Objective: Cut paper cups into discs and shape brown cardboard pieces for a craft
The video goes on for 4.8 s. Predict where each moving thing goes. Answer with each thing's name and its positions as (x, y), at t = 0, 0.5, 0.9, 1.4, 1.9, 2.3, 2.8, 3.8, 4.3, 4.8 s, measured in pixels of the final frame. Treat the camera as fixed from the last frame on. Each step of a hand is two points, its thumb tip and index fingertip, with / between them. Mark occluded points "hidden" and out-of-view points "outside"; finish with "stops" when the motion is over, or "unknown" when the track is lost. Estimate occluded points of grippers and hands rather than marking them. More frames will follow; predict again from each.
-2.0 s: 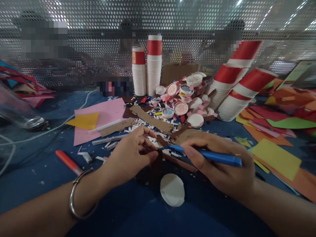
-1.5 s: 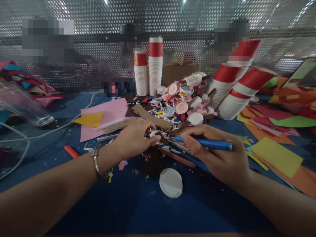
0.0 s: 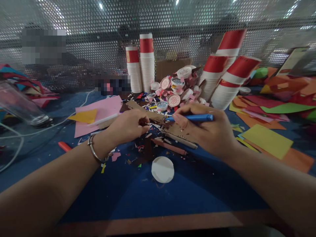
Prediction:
blue pen: (190, 118) (197, 111) (187, 116) (184, 119) (183, 119) (182, 120) (181, 122) (185, 115) (181, 120) (188, 120)
left hand: (148, 127)/(148, 125) (143, 117)/(144, 118) (144, 122)/(140, 122) (144, 123)/(139, 123) (139, 124)/(144, 122) (141, 127)/(147, 124) (141, 129)/(144, 126) (154, 119)/(158, 124) (155, 131)/(160, 127) (162, 138)/(153, 135)
right hand: (175, 116)/(177, 123) (183, 107)/(179, 111) (173, 116)/(171, 115) (170, 120)/(169, 118) (170, 120)/(169, 118) (170, 120)/(168, 119) (169, 121)/(167, 121) (169, 114)/(167, 111) (162, 125)/(163, 119) (169, 119)/(163, 112)

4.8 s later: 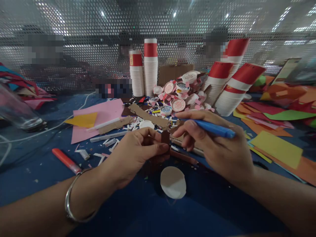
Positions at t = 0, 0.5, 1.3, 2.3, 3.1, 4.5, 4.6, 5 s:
blue pen: (207, 126) (212, 134) (209, 138) (209, 139) (210, 140) (209, 140) (209, 140) (214, 139)
left hand: (175, 146)/(163, 142) (175, 143)/(171, 140) (179, 144)/(173, 138) (179, 146)/(176, 140) (180, 144)/(175, 139) (178, 147)/(175, 141) (179, 147)/(175, 141) (177, 144)/(175, 139)
right hand: (185, 125)/(177, 117) (191, 130)/(183, 130) (187, 133)/(183, 134) (188, 134)/(183, 135) (188, 136)/(184, 138) (188, 135)/(184, 137) (188, 135)/(183, 138) (192, 134)/(188, 137)

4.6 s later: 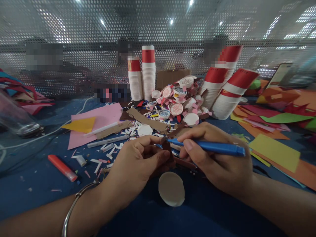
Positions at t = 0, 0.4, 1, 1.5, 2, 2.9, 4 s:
blue pen: (206, 145) (211, 145) (204, 145) (202, 146) (202, 147) (204, 141) (189, 137)
left hand: (177, 152)/(173, 146) (175, 149)/(173, 144) (173, 150)/(171, 145) (175, 151)/(173, 148) (176, 151)/(174, 147) (170, 147)/(168, 142) (167, 151)/(165, 142)
right hand: (185, 140)/(181, 143) (190, 139)/(185, 142) (185, 141)/(179, 141) (183, 143)/(179, 143) (182, 143)/(178, 144) (185, 137)/(182, 135) (173, 137)/(168, 133)

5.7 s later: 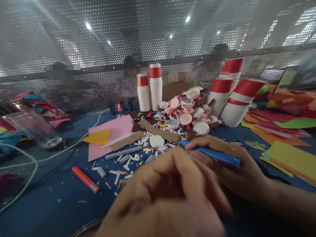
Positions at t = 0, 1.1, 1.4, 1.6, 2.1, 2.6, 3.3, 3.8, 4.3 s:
blue pen: (210, 153) (199, 155) (202, 154) (202, 153) (201, 155) (200, 157) (200, 158) (199, 159) (197, 161)
right hand: (193, 154)/(189, 151) (197, 161)/(184, 158) (200, 158)/(187, 155) (201, 158)/(187, 155) (199, 161)/(186, 157) (198, 163)/(184, 160) (198, 164)/(184, 161) (197, 164)/(184, 162) (194, 163)/(183, 162)

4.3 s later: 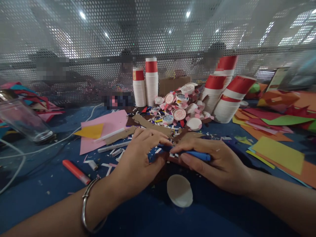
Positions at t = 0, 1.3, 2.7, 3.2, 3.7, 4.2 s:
blue pen: (185, 153) (180, 139) (187, 154) (185, 157) stops
left hand: (161, 153)/(172, 148) (164, 145)/(152, 158) (164, 159)/(173, 159) (160, 160)/(170, 160) (148, 136)/(152, 135) (152, 142)/(154, 148)
right hand: (182, 155)/(171, 154) (180, 141)/(180, 145) (178, 153)/(184, 159) (179, 156)/(185, 161) (183, 153)/(188, 158) (183, 156)/(188, 159)

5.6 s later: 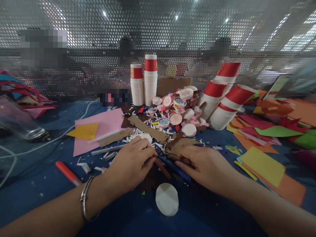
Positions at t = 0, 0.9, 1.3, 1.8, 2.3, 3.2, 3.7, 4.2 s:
blue pen: (177, 170) (168, 166) stops
white paper disc: (167, 199) (167, 199) (167, 199) (167, 199) (152, 171) (130, 152) (131, 158) (129, 154)
left hand: (154, 156)/(155, 160) (138, 142)/(139, 143) (142, 154)/(138, 155) (157, 174)/(159, 173) (147, 159)/(147, 162) (131, 149)/(135, 144) (135, 154)/(139, 147) (135, 146)/(137, 144)
right hand: (179, 160)/(182, 164) (176, 167)/(180, 168) (175, 168)/(180, 171) (172, 160)/(174, 163) (172, 163)/(175, 167) (163, 156)/(164, 159) (155, 144)/(153, 143) (154, 146)/(152, 147)

